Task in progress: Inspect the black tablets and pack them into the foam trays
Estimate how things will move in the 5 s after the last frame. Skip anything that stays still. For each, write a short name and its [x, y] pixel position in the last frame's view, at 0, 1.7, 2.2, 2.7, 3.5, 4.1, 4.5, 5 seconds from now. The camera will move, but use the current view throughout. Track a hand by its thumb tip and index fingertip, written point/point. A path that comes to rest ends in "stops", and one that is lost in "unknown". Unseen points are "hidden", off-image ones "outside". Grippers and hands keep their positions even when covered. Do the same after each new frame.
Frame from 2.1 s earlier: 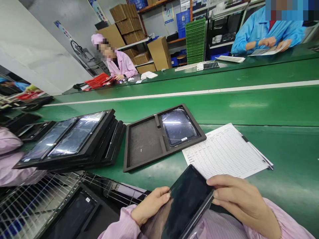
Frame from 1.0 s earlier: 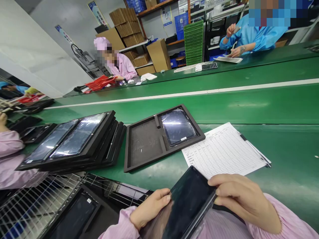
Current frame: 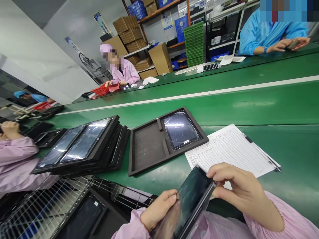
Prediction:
black tablet in clear film: [185, 207] [194, 165] [181, 160] [179, 159] [192, 163] [191, 175] [193, 179] [190, 180]
left hand: [178, 194]/[174, 204] [182, 159]/[184, 161] unknown
right hand: [213, 187]/[217, 187] [199, 131]/[193, 137] [182, 137]/[174, 136] [183, 141]/[176, 138] [198, 136]/[189, 137] [204, 139]/[194, 135] [199, 144]/[194, 133] [185, 140]/[183, 120]

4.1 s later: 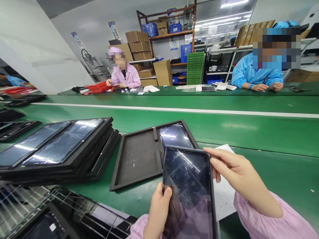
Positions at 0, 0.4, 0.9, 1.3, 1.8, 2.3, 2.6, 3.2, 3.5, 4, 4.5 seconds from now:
black tablet in clear film: [189, 198] [191, 203] [188, 204] [185, 189] [183, 170] [188, 173] [188, 173] [194, 178] [196, 182] [191, 178] [197, 186]
left hand: [171, 186]/[172, 190] [175, 186]/[176, 189] [177, 177]/[183, 181] [175, 170]/[183, 174] [161, 167]/[163, 163] [160, 172]/[159, 166] [163, 164]/[164, 166] [168, 168]/[171, 164] [171, 170]/[173, 167] [185, 175]/[180, 156] [200, 189]/[192, 172]
right hand: [209, 159]/[198, 152] [203, 163]/[197, 150] [190, 158]/[187, 135] [185, 152]/[185, 126] [204, 159]/[201, 144] [208, 162]/[205, 150] [210, 164]/[205, 151] [211, 165]/[206, 153] [211, 167]/[206, 154] [200, 173]/[198, 163] [195, 178]/[191, 164]

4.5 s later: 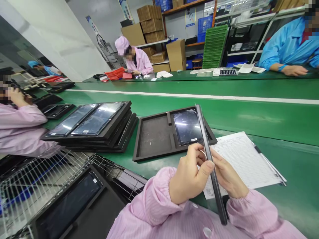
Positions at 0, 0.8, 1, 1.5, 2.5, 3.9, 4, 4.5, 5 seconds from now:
black tablet in clear film: [210, 161] [208, 162] [206, 162] [204, 162] [203, 167] [199, 186] [202, 188] [195, 192] [197, 200]
left hand: [214, 160]/[206, 149] [224, 205]/[208, 187] [220, 197]/[209, 193] [216, 203]/[211, 183] [195, 176]/[188, 186] [183, 132]/[184, 142] [188, 137]/[188, 145] [180, 145]/[180, 153] [182, 143]/[181, 150]

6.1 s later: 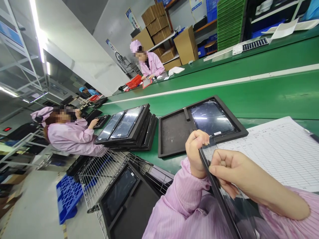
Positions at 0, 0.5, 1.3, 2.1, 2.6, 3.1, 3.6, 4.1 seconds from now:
black tablet in clear film: [226, 198] [226, 197] [225, 194] [227, 196] [227, 195] [229, 197] [228, 198] [229, 189]
right hand: [212, 172]/[217, 173] [212, 172]/[216, 174] [213, 169]/[220, 174] [208, 169]/[217, 171] [209, 167]/[218, 170] [213, 169]/[220, 172] [213, 164]/[221, 168] [224, 159]/[221, 164]

